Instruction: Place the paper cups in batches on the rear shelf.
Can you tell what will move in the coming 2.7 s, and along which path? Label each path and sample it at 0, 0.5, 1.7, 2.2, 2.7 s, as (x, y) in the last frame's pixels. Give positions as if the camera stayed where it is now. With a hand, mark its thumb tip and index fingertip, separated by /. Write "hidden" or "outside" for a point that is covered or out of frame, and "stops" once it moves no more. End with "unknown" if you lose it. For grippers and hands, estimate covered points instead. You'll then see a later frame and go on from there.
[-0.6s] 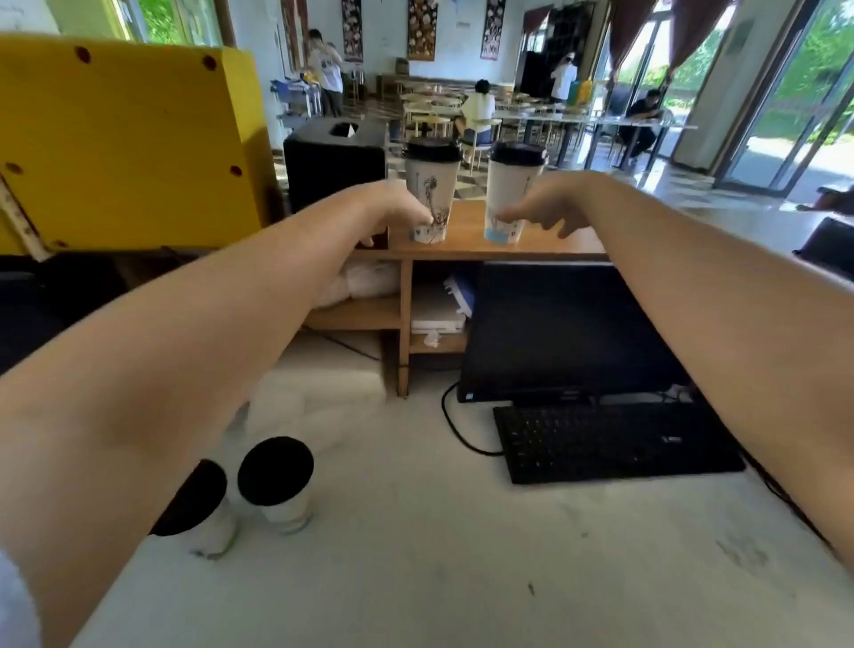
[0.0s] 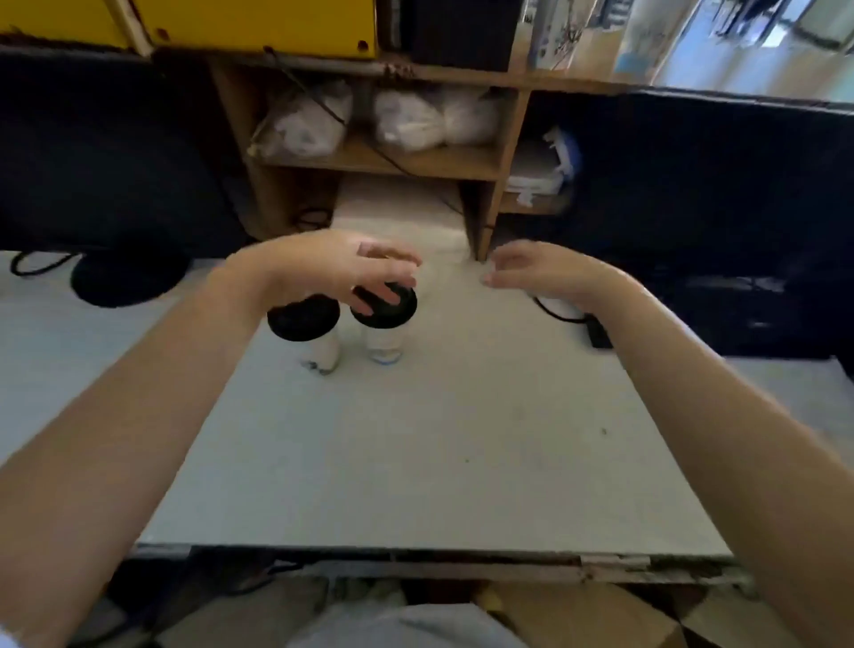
white paper cup with black lid and green-accented drawing: (311, 334) (310, 326) (654, 208) outside (756, 18)
white paper cup with black lid and blue base: (384, 321) (384, 318) (745, 235) outside outside
left hand: (420, 270)/(424, 265) (331, 366)/(293, 331) (688, 216)/(661, 169) outside (810, 1)/outside
right hand: (476, 277)/(486, 262) (382, 346)/(407, 301) (713, 251)/(762, 205) outside outside

